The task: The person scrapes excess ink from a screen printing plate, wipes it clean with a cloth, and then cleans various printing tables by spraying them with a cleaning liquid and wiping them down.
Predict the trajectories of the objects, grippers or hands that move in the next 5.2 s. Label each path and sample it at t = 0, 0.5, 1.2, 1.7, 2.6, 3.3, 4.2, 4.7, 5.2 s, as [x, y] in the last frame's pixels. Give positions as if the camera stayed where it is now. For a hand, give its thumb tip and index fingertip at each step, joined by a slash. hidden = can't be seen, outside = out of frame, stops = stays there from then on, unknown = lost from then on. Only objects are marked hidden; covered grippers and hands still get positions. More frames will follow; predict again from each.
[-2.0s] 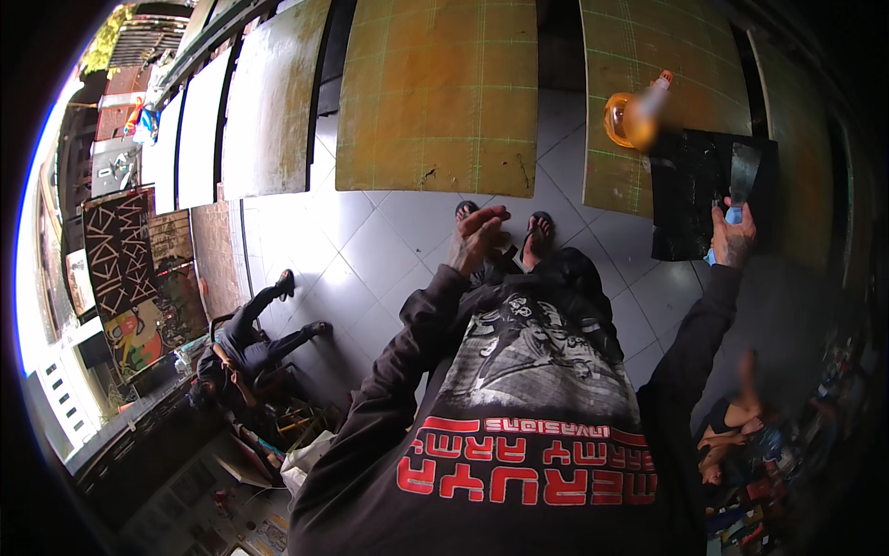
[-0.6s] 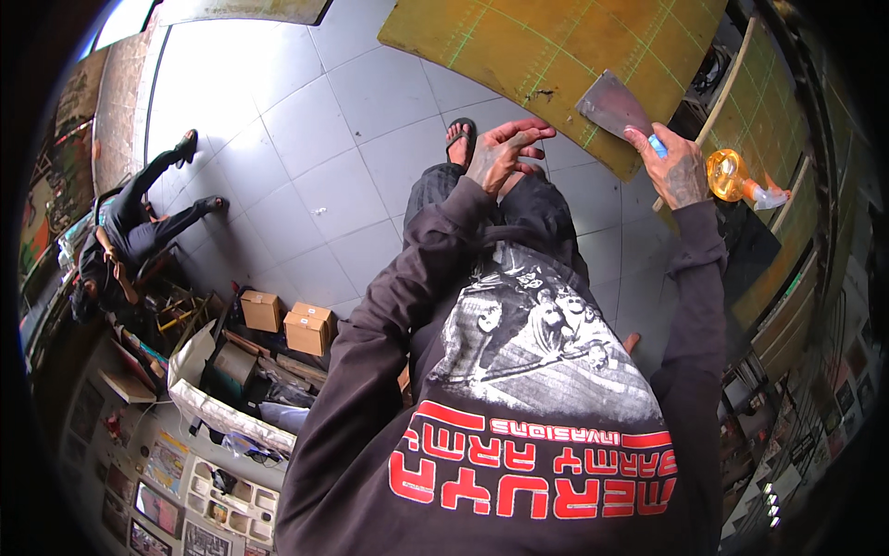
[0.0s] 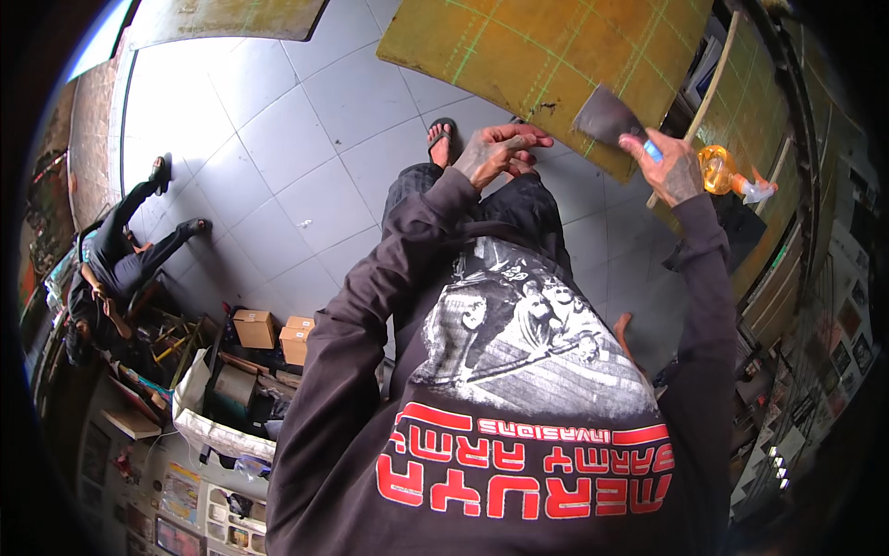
metal scraper with blue handle and rag: [618, 125] [616, 128] [612, 133] [621, 130] [617, 134] [622, 136] [615, 145] [624, 149] [631, 160]
left hand: [534, 141]/[544, 139] [528, 142]/[546, 142] [537, 139]/[547, 139] [540, 140]/[550, 141] [526, 160]/[557, 144] [544, 150]/[560, 145] [547, 155]/[568, 150] [547, 151]/[566, 149] [556, 158]/[565, 156]
right hand: [625, 143]/[643, 140] [621, 146]/[641, 154] [619, 149]/[639, 164] [620, 150]/[640, 161] [622, 154]/[643, 166] [625, 156]/[643, 167] [622, 163]/[643, 173] [626, 169]/[645, 183] [631, 179]/[647, 196]

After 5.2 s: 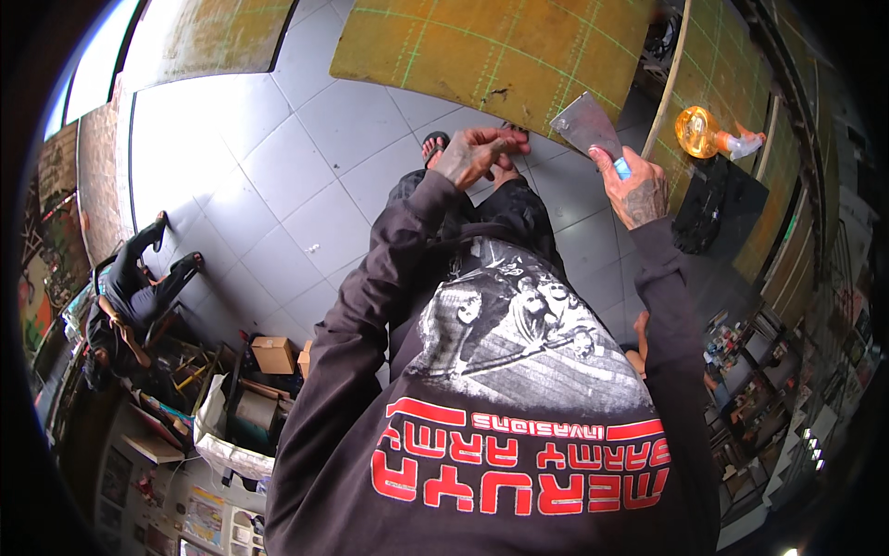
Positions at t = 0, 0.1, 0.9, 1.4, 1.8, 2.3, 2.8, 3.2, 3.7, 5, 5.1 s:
metal scraper with blue handle and rag: [594, 133] [599, 134] [610, 210] [601, 234] [582, 254] [538, 285] [517, 271] [514, 278] [526, 268] [511, 272] [511, 272]
left hand: [513, 144]/[525, 142] [520, 149]/[525, 146] [515, 103]/[519, 103] [518, 112]/[518, 104] [521, 113]/[527, 107] [529, 114]/[534, 108] [506, 121]/[510, 121] [467, 137]/[478, 127] [466, 134]/[482, 119] [511, 98]/[531, 87] [508, 97]/[529, 86]
right hand: [597, 152]/[620, 168] [601, 153]/[625, 174] [608, 218]/[603, 243] [599, 238]/[585, 258] [580, 256]/[564, 273] [535, 283]/[520, 298] [512, 274]/[500, 282] [511, 280]/[497, 287] [517, 274]/[508, 276] [508, 273]/[495, 280] [507, 273]/[494, 280]

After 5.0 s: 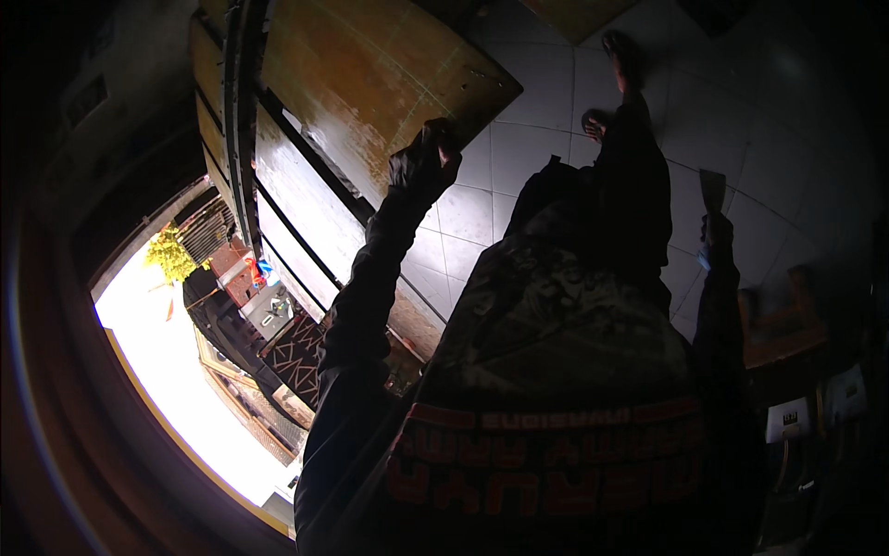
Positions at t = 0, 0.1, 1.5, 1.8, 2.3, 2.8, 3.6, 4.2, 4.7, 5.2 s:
metal scraper with blue handle and rag: [713, 199] [713, 198] [714, 201] [714, 199] [733, 209] hidden hidden hidden hidden hidden
left hand: [450, 143]/[444, 124] [449, 144]/[443, 126] [458, 173]/[449, 161] [470, 183]/[460, 171] [569, 159]/[563, 123] outside unknown
right hand: [710, 202]/[704, 218] [710, 203]/[704, 219] [709, 209]/[704, 219] [708, 208]/[704, 216] [727, 215]/[723, 227] [819, 81]/[815, 80] unknown

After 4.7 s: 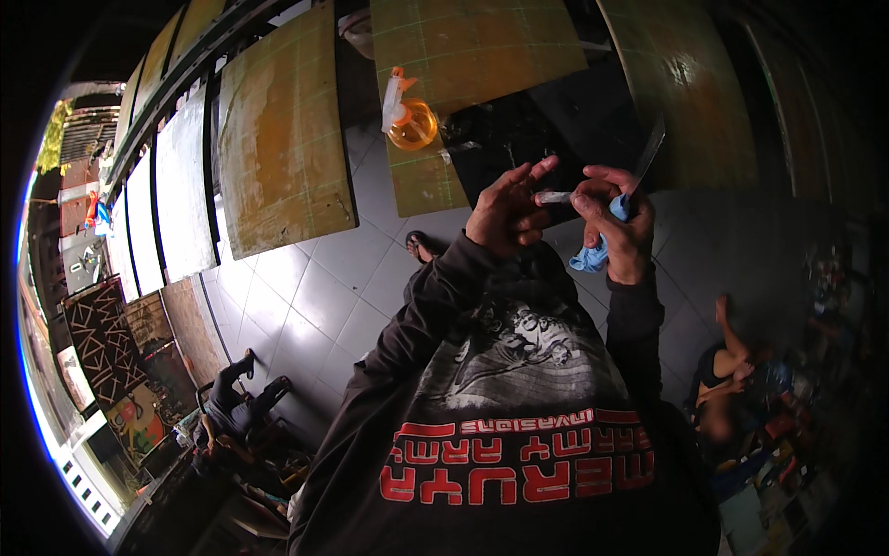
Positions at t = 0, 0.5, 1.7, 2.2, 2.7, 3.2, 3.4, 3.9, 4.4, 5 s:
metal scraper with blue handle and rag: [642, 167] [613, 132] [525, 208] [511, 279] [506, 278] [497, 280] [499, 282] [488, 295] [483, 299] [485, 285]
left hand: [522, 166]/[554, 163] [485, 178]/[516, 147] [406, 207]/[326, 158] [425, 223]/[328, 183] [434, 225]/[339, 190] [427, 235]/[386, 207] [423, 237]/[388, 211] [419, 244]/[375, 227] [412, 253]/[354, 233] [402, 253]/[331, 232]
right hand: [586, 198]/[591, 173] [604, 162]/[622, 158] [548, 237]/[529, 176] [535, 333]/[494, 247] [531, 334]/[492, 229] [530, 325]/[494, 215] [525, 330]/[490, 220] [511, 352]/[470, 252] [502, 359]/[460, 267] [507, 325]/[483, 211]

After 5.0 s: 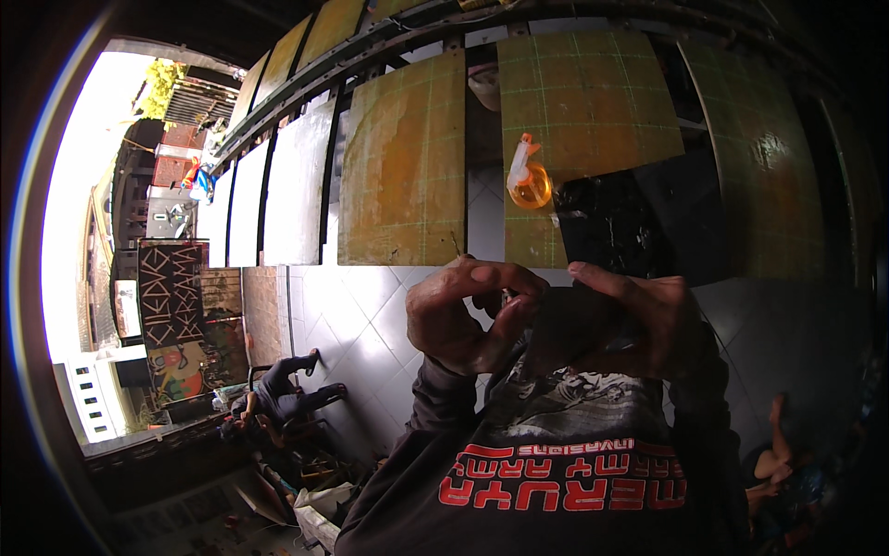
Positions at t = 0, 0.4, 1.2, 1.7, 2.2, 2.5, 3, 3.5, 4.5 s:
metal scraper with blue handle and rag: [576, 331] [584, 324] [534, 352] [509, 365] [520, 362] [524, 361] [523, 360] [533, 349] [743, 203]
left hand: [523, 291]/[483, 261] [527, 292]/[496, 257] [425, 286]/[405, 218] [438, 287]/[420, 223] [451, 300]/[423, 244] [460, 295]/[428, 251] [460, 314]/[421, 269] [480, 311]/[445, 266] [567, 273]/[575, 271]
right hand: [585, 368]/[587, 272] [593, 348]/[605, 255] [540, 404]/[549, 367] [521, 425]/[532, 375] [530, 422]/[535, 374] [537, 429]/[532, 369] [538, 417]/[536, 363] [551, 387]/[557, 329] [731, 209]/[745, 217]

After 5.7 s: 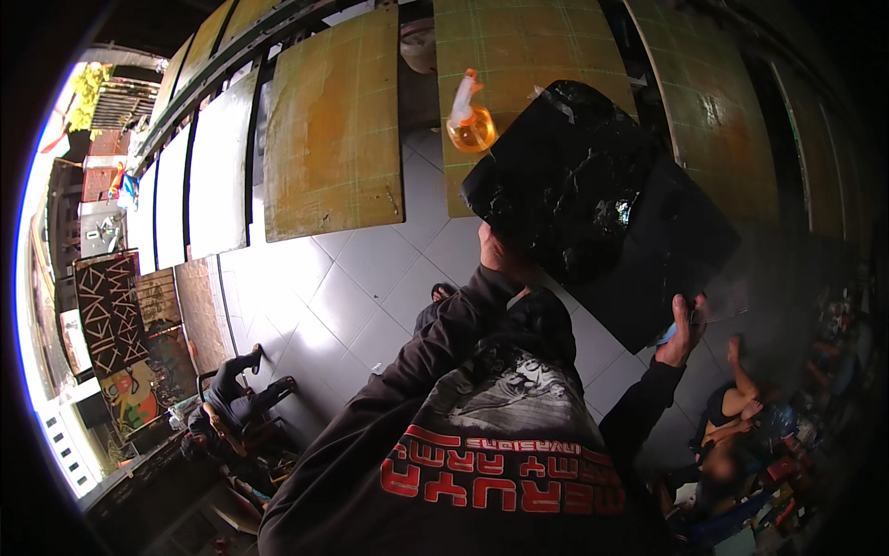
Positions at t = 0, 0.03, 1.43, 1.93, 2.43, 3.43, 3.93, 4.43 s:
metal scraper with blue handle and rag: [690, 309] [685, 309] [463, 237] [441, 203] [434, 208] [379, 235] [339, 239] [315, 249]
black ink-smeared plate: [600, 215] [594, 213] [313, 306] [340, 314] [346, 308] [354, 304] [349, 292] [345, 279]
left hand: [555, 243]/[538, 201] [552, 243]/[532, 200] [325, 357]/[334, 356] [357, 358]/[360, 359] [364, 350]/[368, 352] [359, 355]/[366, 355] [352, 341]/[359, 340] [344, 330]/[354, 330]
right hand: [679, 296]/[687, 288] [674, 298]/[684, 289] [492, 261]/[466, 218] [476, 209]/[444, 196] [467, 213]/[438, 202] [413, 238]/[375, 233] [364, 234]/[331, 236] [335, 245]/[307, 247]

